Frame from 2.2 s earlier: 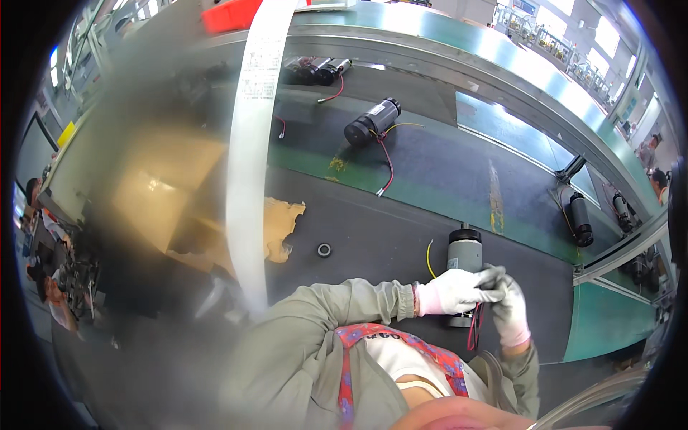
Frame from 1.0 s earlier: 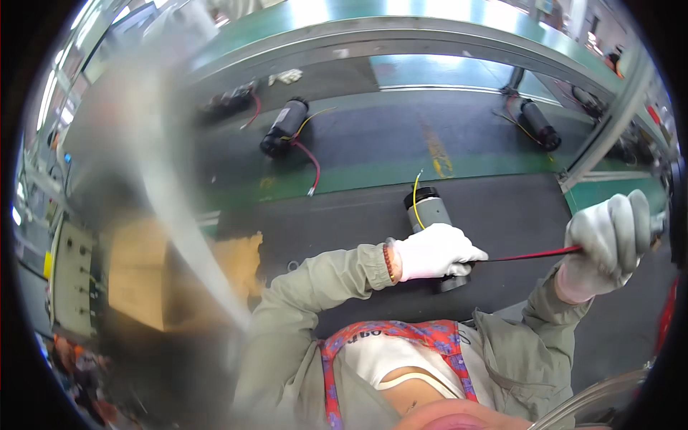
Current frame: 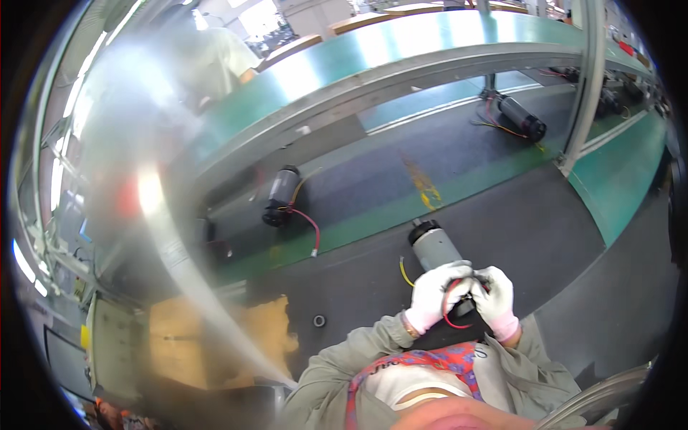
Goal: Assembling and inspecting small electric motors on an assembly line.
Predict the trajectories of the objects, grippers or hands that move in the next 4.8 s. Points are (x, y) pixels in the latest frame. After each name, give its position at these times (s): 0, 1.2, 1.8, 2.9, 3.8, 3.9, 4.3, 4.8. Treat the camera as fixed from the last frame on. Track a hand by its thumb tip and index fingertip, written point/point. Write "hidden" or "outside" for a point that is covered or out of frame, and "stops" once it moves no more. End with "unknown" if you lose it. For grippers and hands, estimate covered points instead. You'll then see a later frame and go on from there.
gray electric motor with wires: (441, 261) (417, 263) (415, 269) (415, 270) (302, 183) (296, 183) stops
long white strip of labels: (174, 258) (174, 258) (174, 258) (174, 258) (174, 258) (174, 258) (177, 299) (196, 278)
left hand: (460, 281)/(463, 271) (439, 289)/(436, 272) (437, 294)/(435, 276) (445, 316)/(455, 297) (178, 277)/(165, 262) (165, 279)/(168, 266) (180, 258)/(160, 242) (205, 300)/(201, 286)
right hand: (471, 283)/(474, 280) (465, 281)/(452, 267) (447, 292)/(444, 277) (437, 281)/(426, 262) (296, 223)/(287, 217) (276, 235)/(268, 226) (212, 242)/(210, 244) (203, 262)/(205, 265)

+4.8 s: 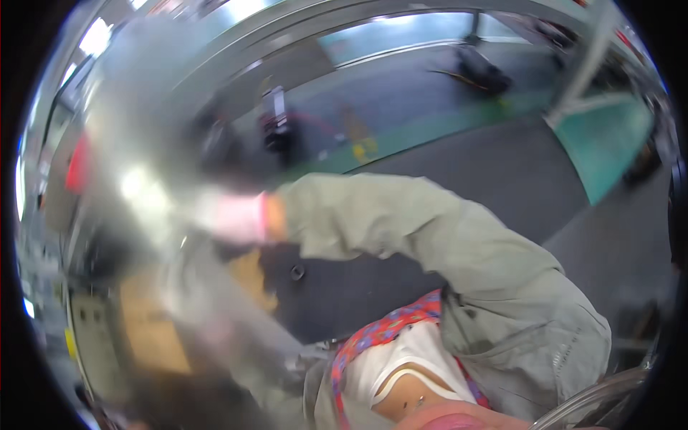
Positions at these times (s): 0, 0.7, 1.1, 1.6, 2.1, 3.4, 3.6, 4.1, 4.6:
gray electric motor with wires: (483, 71) (467, 71) (470, 70) (461, 95) (413, 223) (445, 220) (446, 219) (442, 220) (449, 220)
long white strip of labels: (177, 242) (108, 92) stops
white printed label: hidden (332, 252) (336, 245) (347, 242) (384, 255) (441, 213) stops
left hand: (185, 267)/(177, 250) (312, 265)/(311, 247) (332, 270)/(333, 261) (341, 264)/(340, 257) (369, 255)/(367, 240) (443, 209)/(445, 192) (445, 210)/(446, 194) (443, 220)/(442, 184) (433, 207)/(452, 177)
right hand: (176, 219)/(177, 222) (490, 99)/(479, 84) (487, 93)/(482, 88) (447, 108)/(451, 103) (441, 276)/(438, 254) (490, 261)/(483, 243) stops

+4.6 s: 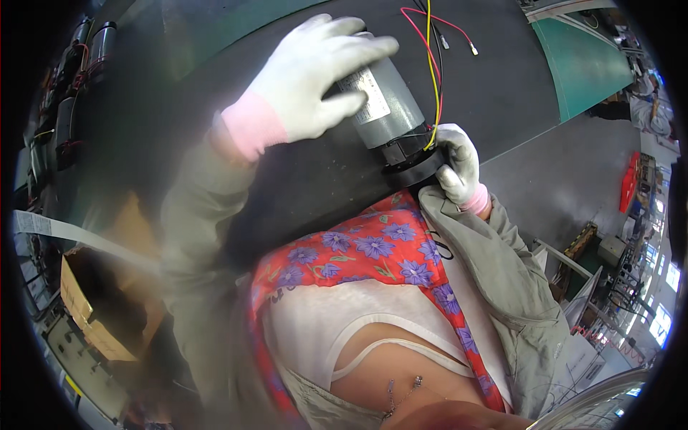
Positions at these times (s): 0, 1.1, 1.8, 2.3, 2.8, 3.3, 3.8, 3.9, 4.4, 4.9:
white printed label: (365, 95) (352, 99) (354, 96) (357, 106) (349, 119) (327, 105) (369, 94) stops
white work glove with pink cuff: hidden (515, 137) (478, 126) (480, 127) (482, 125) (448, 101) stops
left hand: (349, 90)/(384, 44) (333, 79)/(344, 60) (345, 83)/(359, 69) (361, 103)/(373, 94) (352, 104)/(359, 100) (327, 105)/(329, 95) (378, 97)/(378, 83) (380, 99)/(380, 85) (374, 95)/(379, 83) (374, 94)/(378, 80)
right hand: (436, 171)/(430, 141) (555, 85)/(539, 68) (493, 72)/(480, 62) (488, 71)/(475, 63) (492, 66)/(485, 54) (416, 157)/(402, 129) (430, 147)/(409, 123) stops

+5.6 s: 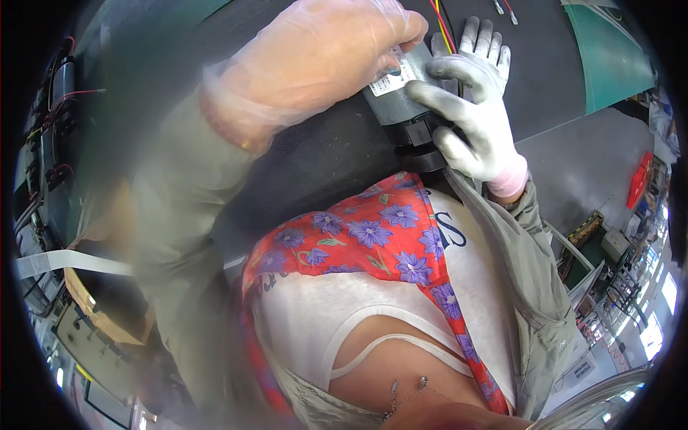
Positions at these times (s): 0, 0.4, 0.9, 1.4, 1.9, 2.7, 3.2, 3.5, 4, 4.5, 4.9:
gray electric motor with wires: (398, 82) (405, 84) (389, 69) (381, 65) (364, 102) (322, 116) (398, 121) (412, 117) (364, 83) (317, 184) (359, 71)
white printed label: (389, 73) (385, 72) (380, 71) (355, 88) (355, 88) (355, 88) (355, 88) (355, 88) hidden hidden hidden
small black ring: hidden hidden hidden hidden hidden (386, 331) (434, 152) (438, 124) (441, 102) hidden hidden
left hand: (395, 58)/(399, 48) (395, 51)/(392, 7) (372, 86)/(365, 9) (164, 190)/(153, 161) (183, 190)/(160, 147) (336, 373)/(310, 230) unknown
right hand: (445, 126)/(416, 87) (430, 131)/(409, 92) (483, 78)/(479, 53) (485, 54)/(467, 47) unknown

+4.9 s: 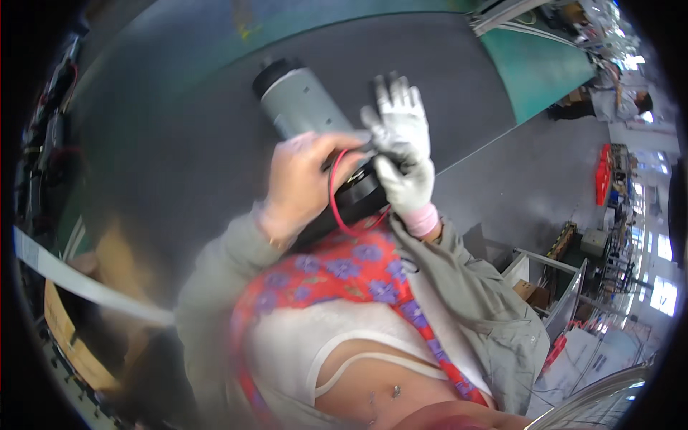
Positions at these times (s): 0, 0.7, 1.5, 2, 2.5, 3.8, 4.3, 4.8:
left hand: (355, 161)/(353, 145) (349, 163)/(369, 146) (360, 168)/(378, 146) (352, 175)/(370, 153) (353, 175)/(344, 156) (364, 163)/(372, 141) (338, 162)/(340, 142) (353, 166)/(354, 147)
right hand: (375, 158)/(369, 142) (377, 135)/(370, 104) (570, 168)/(571, 166) (375, 168)/(369, 151) (369, 167)/(369, 151) (371, 119)/(382, 83) (367, 164)/(362, 147) (368, 168)/(366, 141)

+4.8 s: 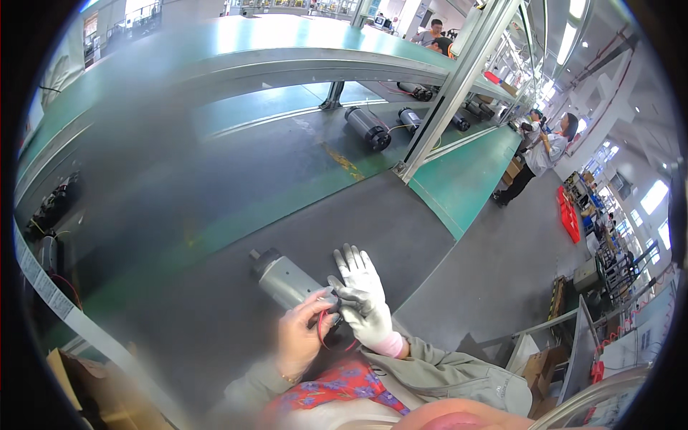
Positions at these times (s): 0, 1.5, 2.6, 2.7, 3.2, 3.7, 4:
gray electric motor with wires: (300, 292) (304, 293) (112, 225) stops
white work glove with pink cuff: (362, 279) (362, 279) (362, 279) (362, 279) (339, 251) (344, 242) (344, 242)
left hand: (331, 319)/(328, 306) (345, 338)/(346, 312) (141, 274)/(138, 256) (150, 298)/(146, 270) unknown
right hand: (343, 319)/(337, 300) (375, 253)/(359, 230) (199, 271)/(186, 257) (211, 287)/(194, 264) (324, 239)/(316, 222) (181, 276)/(167, 260) (56, 294)/(59, 295)

